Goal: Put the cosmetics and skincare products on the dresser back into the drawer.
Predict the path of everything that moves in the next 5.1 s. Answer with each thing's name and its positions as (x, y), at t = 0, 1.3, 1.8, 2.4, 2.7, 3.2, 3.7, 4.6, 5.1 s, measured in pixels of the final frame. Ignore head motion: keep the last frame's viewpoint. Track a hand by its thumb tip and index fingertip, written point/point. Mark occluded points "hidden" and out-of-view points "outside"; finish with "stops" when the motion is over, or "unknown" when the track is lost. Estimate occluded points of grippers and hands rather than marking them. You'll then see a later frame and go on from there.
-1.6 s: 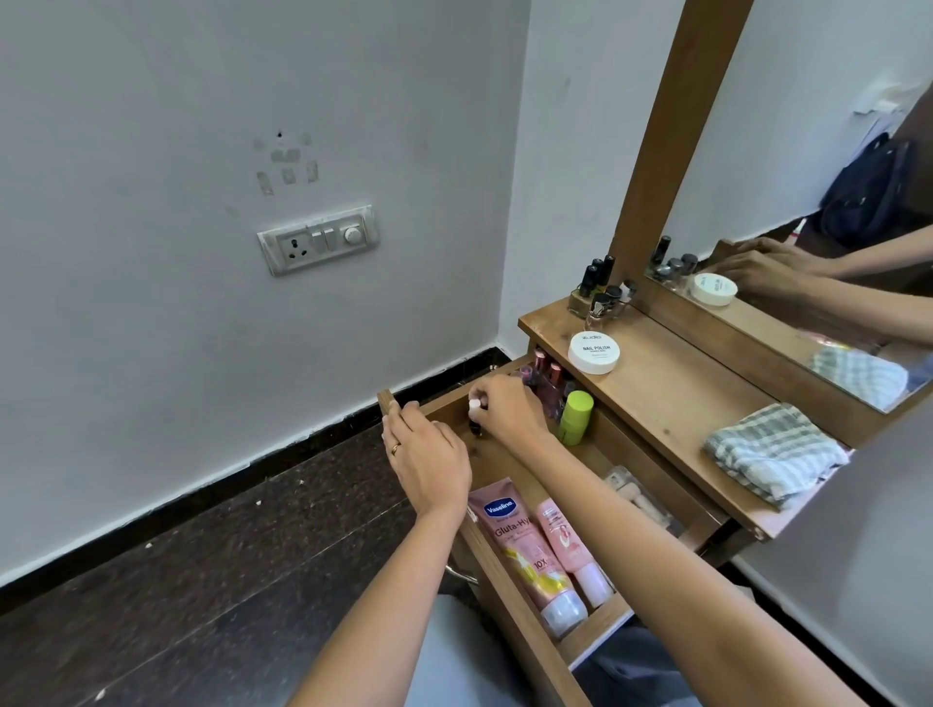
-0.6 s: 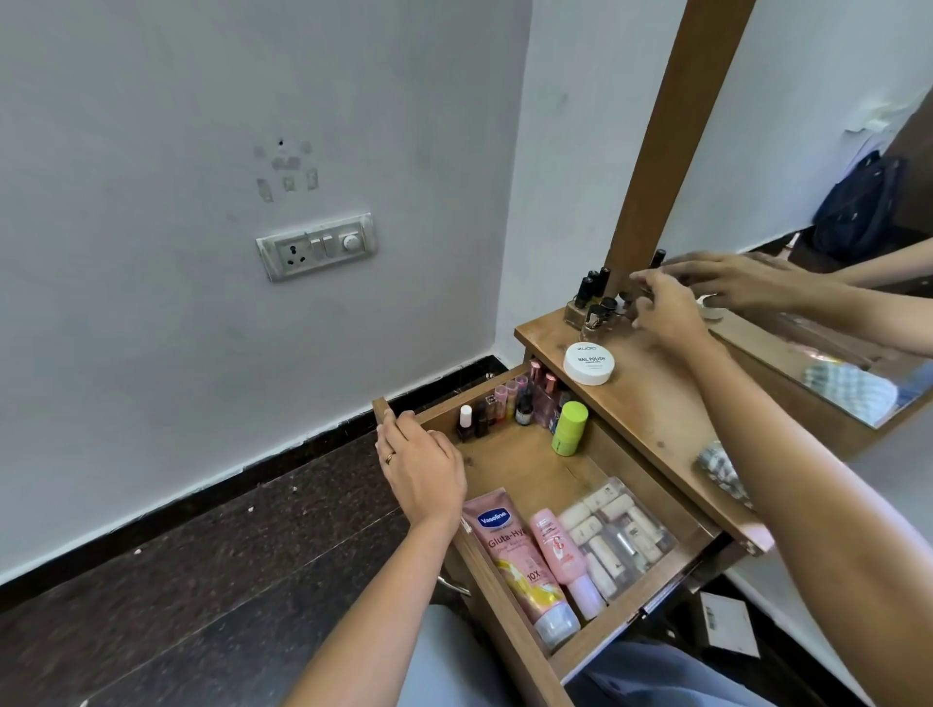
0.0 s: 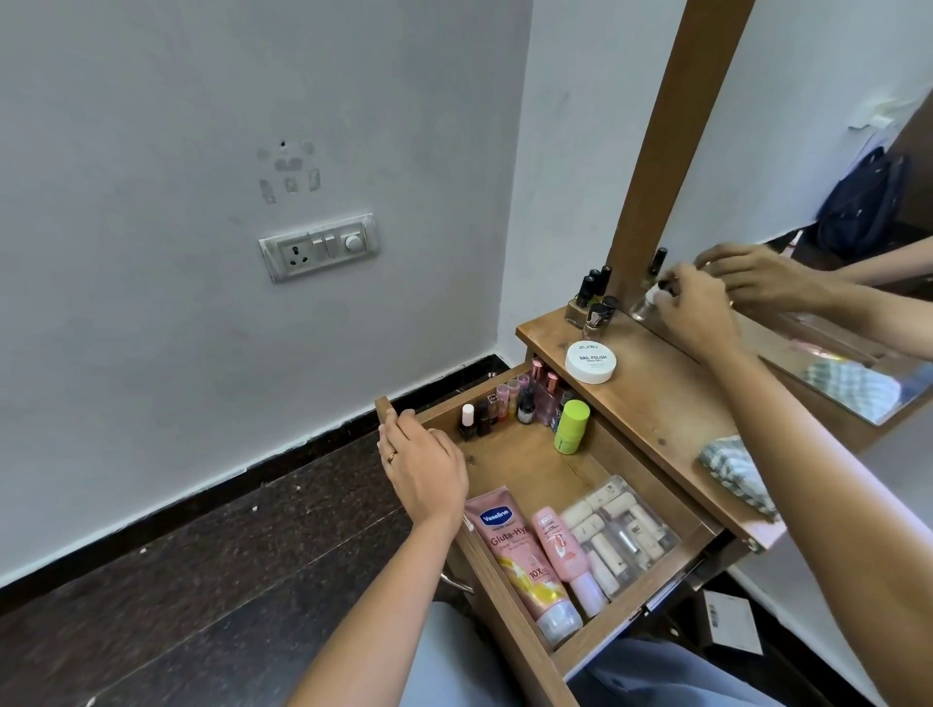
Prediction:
small grey nail polish with black cap: (649, 303) (456, 433) stops
small clear nail polish with black cap: (608, 312) (608, 312) (608, 312) (611, 305) (630, 308) (459, 434) (440, 437) stops
pinkish nail polish with patterned black cap: (593, 322) (593, 322) (593, 322) (593, 322) (593, 322) (593, 322) (593, 322) (594, 319) (588, 298)
left hand: (427, 432)/(414, 416) (414, 437)/(398, 423) (409, 417)/(386, 401) (420, 400)/(412, 385) (417, 399)/(411, 387) (407, 397)/(401, 385) stops
right hand: (667, 292)/(663, 283) (454, 425)/(453, 413) (551, 365)/(548, 356) (623, 312)/(602, 295) (638, 313)/(625, 299) (467, 430)/(458, 415) (444, 441)/(435, 418) (587, 312)/(610, 303) (575, 296)/(592, 285)

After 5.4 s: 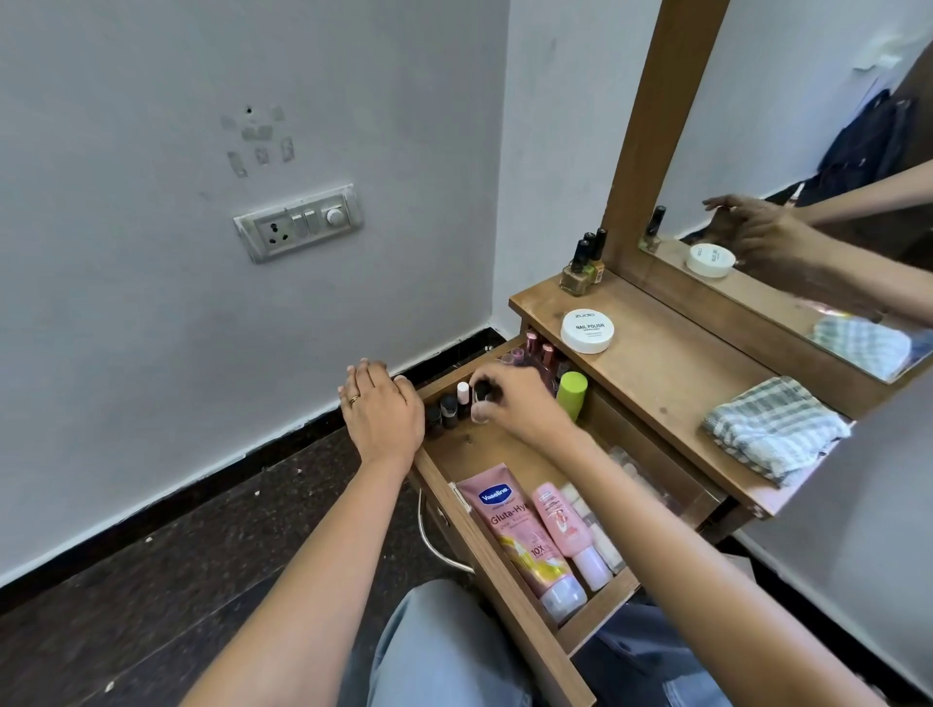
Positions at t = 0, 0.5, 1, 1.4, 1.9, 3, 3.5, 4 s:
pinkish nail polish with patterned black cap: (481, 401) (503, 393) (484, 408) (450, 432) (446, 440) (435, 435) stops
beige square nail polish bottle: (574, 273) (574, 273) (574, 273) (574, 273) (574, 273) (577, 272) (567, 250) (466, 425)
right hand: (476, 413)/(471, 394) (500, 397)/(504, 374) (477, 414)/(481, 391) (450, 442)/(448, 417) (447, 451)/(443, 433) (590, 254)/(586, 236) (582, 233)/(577, 225) (477, 412)/(463, 403)

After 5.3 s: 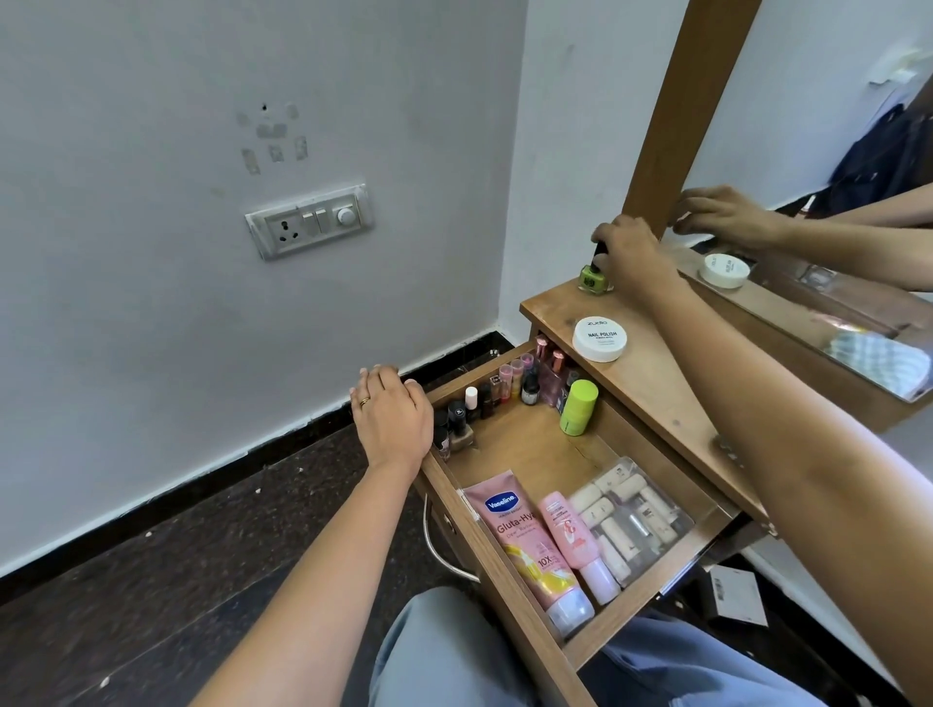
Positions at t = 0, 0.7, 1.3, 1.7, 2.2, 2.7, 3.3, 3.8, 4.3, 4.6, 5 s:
green nail polish bottle: (595, 273) (500, 394) (480, 416) stops
orange-gold nail polish bottle: (609, 270) (609, 270) (609, 270) (607, 269) (605, 269) (546, 317) (509, 418) (480, 442) (462, 448) (461, 447) (471, 447)
right hand: (607, 251)/(602, 234) (514, 373)/(497, 370) (490, 405)/(476, 403) (579, 252)/(570, 231) (618, 254)/(613, 246) (558, 295)/(549, 289) (519, 406)/(509, 398) (482, 433)/(498, 422) (450, 433)/(473, 418) (454, 430)/(472, 423) (480, 438)/(462, 436)

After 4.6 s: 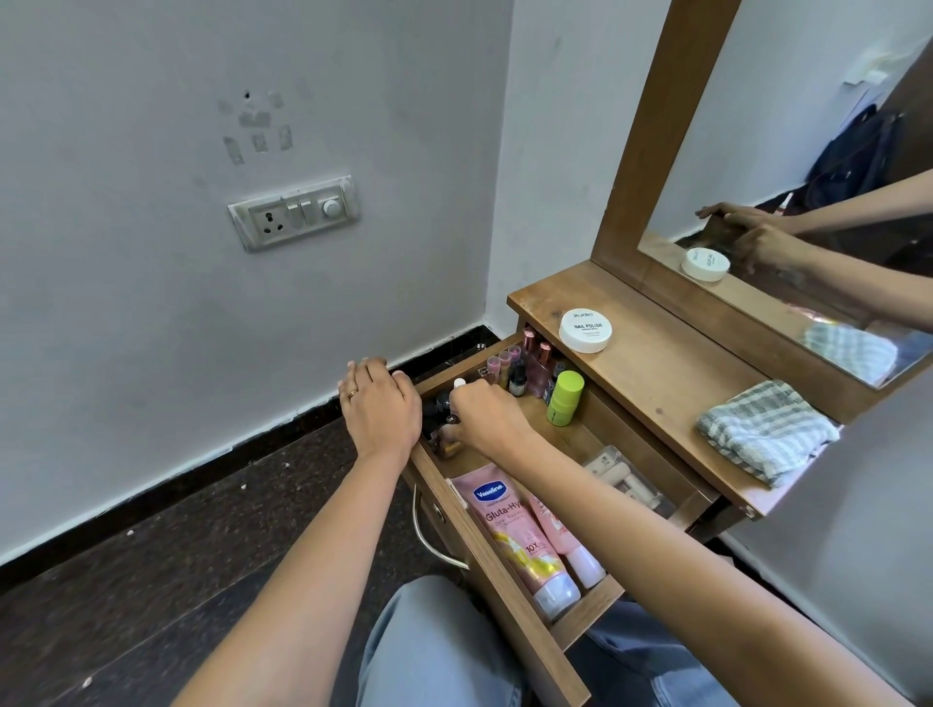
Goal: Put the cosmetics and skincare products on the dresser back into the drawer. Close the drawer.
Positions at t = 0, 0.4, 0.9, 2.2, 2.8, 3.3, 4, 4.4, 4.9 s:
wooden drawer: (531, 487) (531, 487) (531, 487) (531, 487) (531, 487) (534, 485) (541, 471) (564, 440) (603, 419)
round white jar: (585, 329) (585, 329) (585, 329) (506, 415) (505, 416) (533, 435) (533, 435) (533, 435) hidden
left hand: (390, 373)/(379, 363) (390, 374)/(379, 364) (390, 374)/(378, 364) (390, 373)/(379, 366) (389, 373)/(378, 361) (408, 397)/(388, 392) (472, 457)/(450, 423) (556, 440)/(525, 392) (617, 427)/(593, 369)
right hand: (443, 421)/(461, 414) (468, 428)/(451, 427) (484, 402)/(461, 389) (495, 434)/(510, 390) (507, 429)/(514, 390) (479, 570)/(487, 488) (514, 573)/(553, 488) (593, 522)/(648, 448) (655, 474)/(712, 405)

